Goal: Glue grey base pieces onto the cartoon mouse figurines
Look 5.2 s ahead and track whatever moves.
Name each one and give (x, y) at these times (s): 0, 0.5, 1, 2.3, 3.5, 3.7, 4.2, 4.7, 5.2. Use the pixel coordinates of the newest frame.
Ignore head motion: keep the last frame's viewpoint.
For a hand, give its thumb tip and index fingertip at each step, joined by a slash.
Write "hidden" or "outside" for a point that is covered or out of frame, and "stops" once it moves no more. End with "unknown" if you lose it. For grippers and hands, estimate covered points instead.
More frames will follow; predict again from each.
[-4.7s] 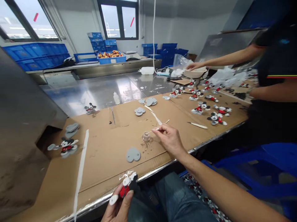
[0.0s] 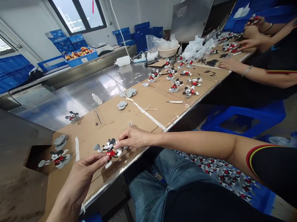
cartoon mouse figurine with red shirt: (110, 152) (119, 140) (121, 139) (121, 141) stops
left hand: (109, 155)/(108, 153) (117, 143)/(114, 142) (118, 143)/(117, 141) (118, 146)/(118, 145) (118, 148)/(121, 146) (118, 147)/(121, 147) (118, 147)/(120, 148) (118, 146)/(120, 149) (119, 147)/(119, 150)
right hand: (115, 148)/(123, 150) (122, 141)/(124, 141) (125, 142)/(125, 142) (126, 142)/(128, 144) (128, 143)/(130, 145) (128, 143)/(130, 145) (127, 145)/(126, 144) (127, 144)/(127, 145) unknown

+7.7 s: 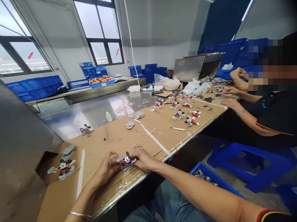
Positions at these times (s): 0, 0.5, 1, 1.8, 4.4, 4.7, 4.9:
cartoon mouse figurine with red shirt: (127, 162) (128, 161) (127, 161) (127, 161) (176, 216) (176, 221) outside
flat grey base piece: (128, 167) (128, 167) (128, 167) (128, 167) (166, 200) (165, 202) (161, 203)
right hand: (131, 164)/(133, 164) (131, 164)/(133, 164) (132, 165)/(132, 164) (131, 164)/(132, 163) (181, 211)/(165, 198) (179, 214)/(164, 198) (175, 213)/(162, 197)

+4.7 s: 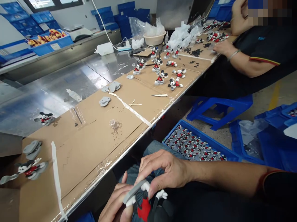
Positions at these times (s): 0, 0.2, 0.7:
cartoon mouse figurine with red shirt: (145, 208) (143, 204) (140, 199)
flat grey base piece: (134, 191) (134, 187) (131, 182)
right hand: (149, 201)/(135, 184) (146, 197)/(134, 181) (141, 191)/(134, 179)

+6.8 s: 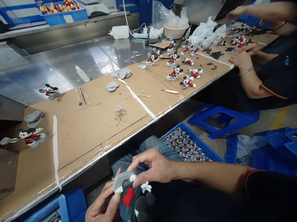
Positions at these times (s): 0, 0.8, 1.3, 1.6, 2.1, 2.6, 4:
cartoon mouse figurine with red shirt: (130, 198) (132, 168) (131, 167) (130, 168) (131, 168) (132, 210) (125, 185)
flat grey base piece: (123, 180) (134, 175) (134, 175) (133, 175) (134, 175) (125, 191) (124, 173)
right hand: (133, 191)/(127, 175) (135, 166)/(136, 169) (136, 166)/(136, 169) (135, 167)/(136, 169) (134, 167)/(137, 169) (136, 200)/(128, 188) (128, 177)/(130, 173)

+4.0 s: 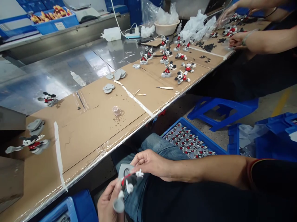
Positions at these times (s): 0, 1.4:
cartoon mouse figurine with red shirt: (128, 181) (102, 188)
flat grey base piece: (126, 171) (110, 193)
left hand: (122, 183)/(121, 180) (104, 196)/(105, 195)
right hand: (129, 173)/(131, 170) (108, 185)/(113, 186)

